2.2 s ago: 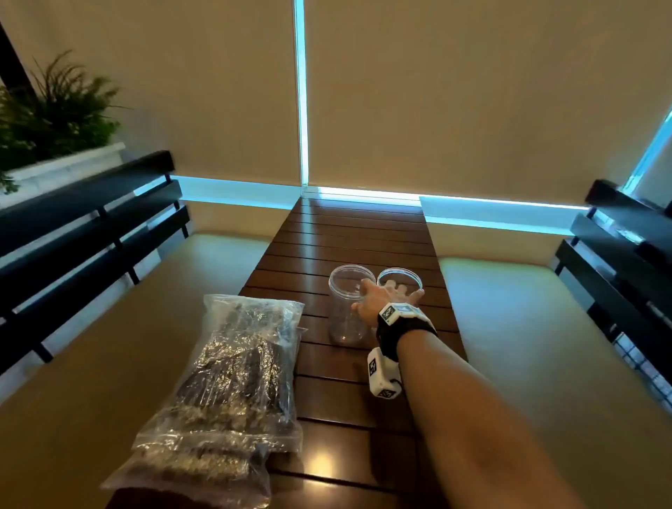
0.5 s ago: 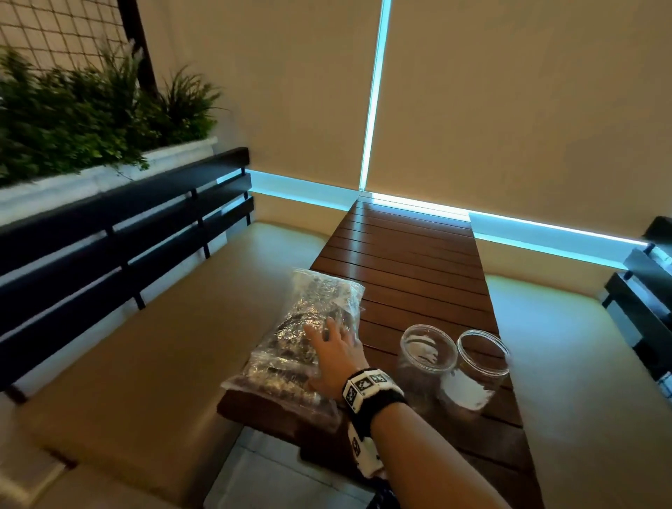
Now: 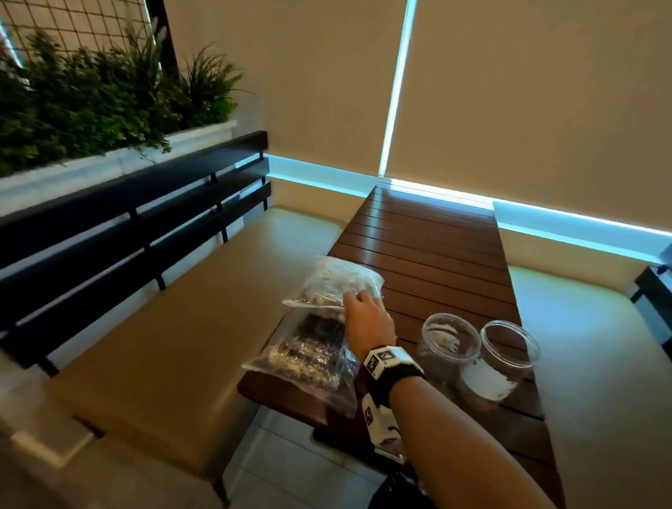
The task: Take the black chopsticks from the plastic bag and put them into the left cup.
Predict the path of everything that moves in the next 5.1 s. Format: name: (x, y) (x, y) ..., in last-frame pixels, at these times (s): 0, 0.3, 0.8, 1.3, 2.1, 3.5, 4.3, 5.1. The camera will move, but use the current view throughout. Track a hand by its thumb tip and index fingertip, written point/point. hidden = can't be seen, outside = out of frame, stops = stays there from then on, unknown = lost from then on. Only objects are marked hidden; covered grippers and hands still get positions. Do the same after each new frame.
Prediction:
clear plastic bag of chopsticks: (332, 308) (332, 303) (333, 290) (358, 293) (359, 301) (366, 316) (361, 339) (361, 340)
bundle of black chopsticks: hidden hidden hidden hidden hidden (359, 272) (376, 259) (383, 248)

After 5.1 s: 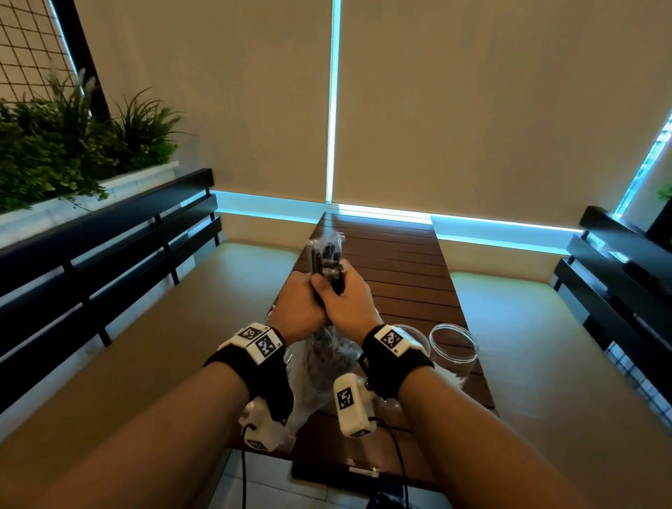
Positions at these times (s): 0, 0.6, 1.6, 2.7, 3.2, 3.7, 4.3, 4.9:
clear plastic bag of chopsticks: (318, 362) (319, 361) (335, 332) (334, 334) (336, 337) (331, 338) (336, 349) (333, 355)
bundle of black chopsticks: (328, 275) (352, 249) (446, 280) (408, 350) (400, 301) stops
left hand: (337, 303)/(339, 299) (359, 317)/(357, 298) (317, 307)/(333, 272) (321, 310)/(333, 275) (335, 302)/(342, 274) (328, 309)/(337, 285) (353, 308)/(347, 297) (352, 323)/(338, 309)
right hand: (315, 273)/(320, 271) (328, 263)/(333, 255) (423, 269)/(428, 268) (386, 305)/(383, 319) (355, 288)/(350, 291) (344, 336)/(346, 331) (336, 275)/(341, 270) (334, 257)/(334, 256)

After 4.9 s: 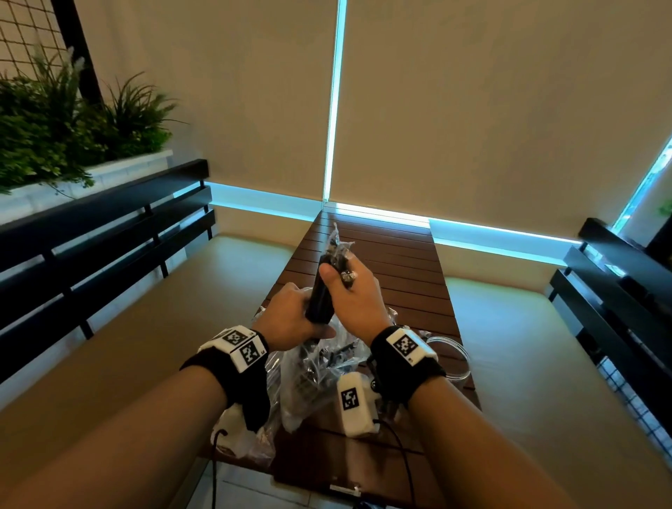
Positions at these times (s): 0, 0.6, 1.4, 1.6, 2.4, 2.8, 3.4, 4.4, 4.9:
clear plastic bag of chopsticks: (318, 367) (324, 363) (330, 331) (329, 334) (366, 315) stops
bundle of black chopsticks: (389, 334) (389, 334) (389, 334) (389, 334) (423, 347) hidden hidden hidden hidden
bundle of black chopsticks: (329, 281) (378, 267) (430, 267) (435, 277) (465, 314) (420, 320) (404, 321) (396, 364) (393, 364)
left hand: (340, 335)/(326, 319) (351, 338)/(360, 299) (308, 342)/(333, 321) (320, 336)/(327, 344) (385, 342)/(399, 311) (374, 343)/(394, 316) (380, 339)/(391, 329) (410, 327)/(413, 316) (404, 329)/(407, 320)
right hand: (323, 264)/(324, 262) (365, 234)/(369, 238) (422, 238)/(428, 238) (432, 249)/(440, 245) (467, 284)/(474, 281) (411, 296)/(415, 295) (390, 306)/(401, 307) (422, 349)/(417, 324) (415, 340)/(408, 336)

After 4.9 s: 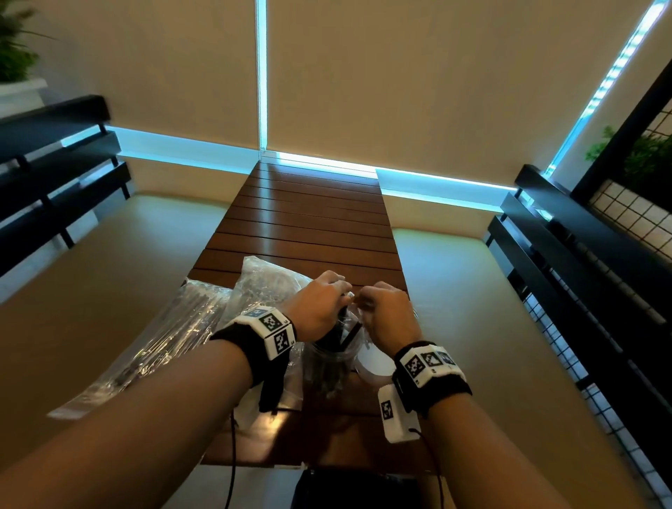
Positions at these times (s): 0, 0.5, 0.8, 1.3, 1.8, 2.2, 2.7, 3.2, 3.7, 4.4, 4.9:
clear plastic bag of chopsticks: (268, 299) (268, 299) (268, 299) (268, 299) (268, 299) (244, 340) (219, 330) (194, 314) (213, 327) (258, 322) (270, 291)
bundle of black chopsticks: hidden hidden hidden hidden hidden hidden hidden (239, 303) (245, 303) (349, 202) (299, 196)
left hand: (346, 295)/(350, 283) (339, 303)/(344, 291) (347, 308)/(342, 288) (350, 307)/(340, 293) (266, 387)/(267, 347) (250, 349)/(262, 338) (247, 259)/(253, 261) (217, 249)/(224, 253) (237, 283)/(243, 260) (268, 315)/(262, 307) (316, 141)/(318, 183)
right hand: (359, 305)/(352, 301) (345, 311)/(341, 297) (352, 314)/(349, 297) (342, 319)/(337, 307) (320, 300)/(320, 277) (305, 294)/(305, 287) (254, 305)/(258, 296) (242, 329)/(258, 284) (254, 294)/(257, 282) (375, 234)/(364, 204) (322, 259)/(329, 203)

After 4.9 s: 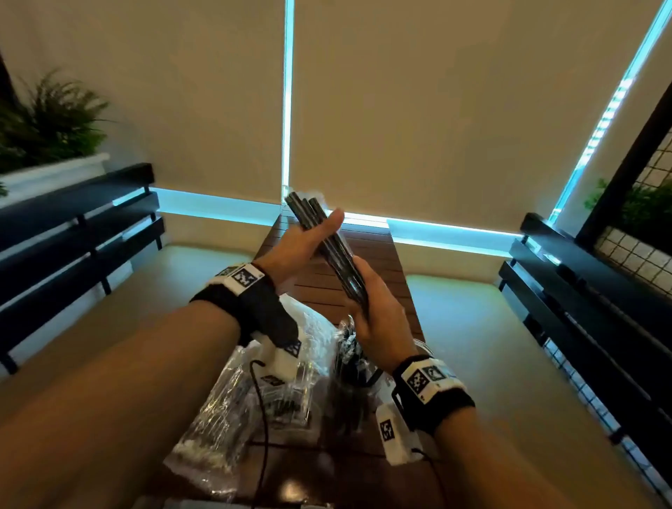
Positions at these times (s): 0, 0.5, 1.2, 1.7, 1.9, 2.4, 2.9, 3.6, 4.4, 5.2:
clear plastic bag of chopsticks: (297, 362) (297, 362) (297, 362) (297, 362) (297, 362) (297, 362) (297, 362) (297, 362) (270, 364) (270, 358)
bundle of black chopsticks: (331, 250) (335, 213) (373, 274) (377, 306) (377, 314) (361, 341) (349, 357) (341, 370) hidden hidden
left hand: (346, 210)/(345, 239) (363, 180)/(348, 184) (407, 263)/(386, 269) (409, 307)/(393, 307) (408, 323)/(400, 320) (395, 343)/(370, 337) (368, 387)/(356, 326) (353, 397)/(343, 336) (272, 345)/(279, 345) (274, 350)/(282, 349)
right hand: (348, 301)/(355, 255) (408, 259)/(373, 265) (390, 307)/(387, 277) (377, 341)/(375, 324) (371, 349)/(367, 340) (388, 300)/(389, 273) (355, 322)/(347, 318) (339, 331)/(337, 326) (273, 372)/(271, 372) (272, 381)/(272, 379)

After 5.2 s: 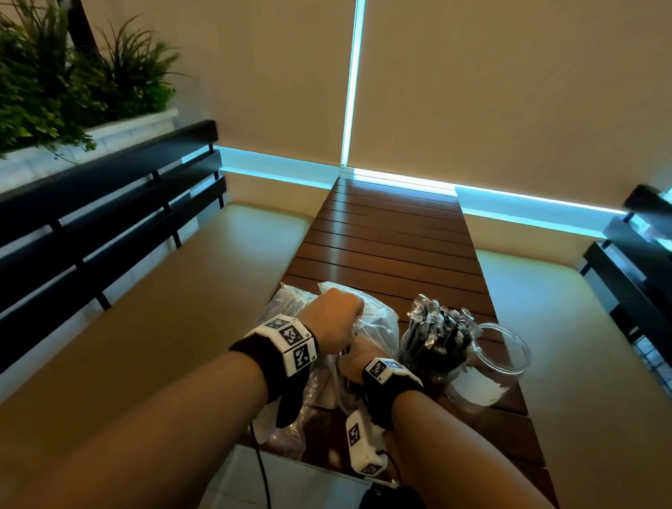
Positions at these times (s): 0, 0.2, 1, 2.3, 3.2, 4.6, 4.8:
clear plastic bag of chopsticks: (359, 336) (359, 336) (371, 334) (397, 297) stops
bundle of black chopsticks: hidden (350, 357) (439, 205) (455, 216) (412, 273) (438, 336) (438, 335)
left hand: (349, 322)/(357, 322) (345, 312)/(347, 306) (386, 300)/(378, 272) (506, 191)/(489, 200) (436, 240)/(426, 250) (451, 315)/(440, 292) (453, 317)/(439, 291)
right hand: (342, 352)/(340, 349) (348, 344)/(351, 339) (435, 250)/(451, 254) (474, 244)/(433, 254) (416, 341)/(451, 300) (417, 351)/(443, 300) (418, 354)/(450, 297)

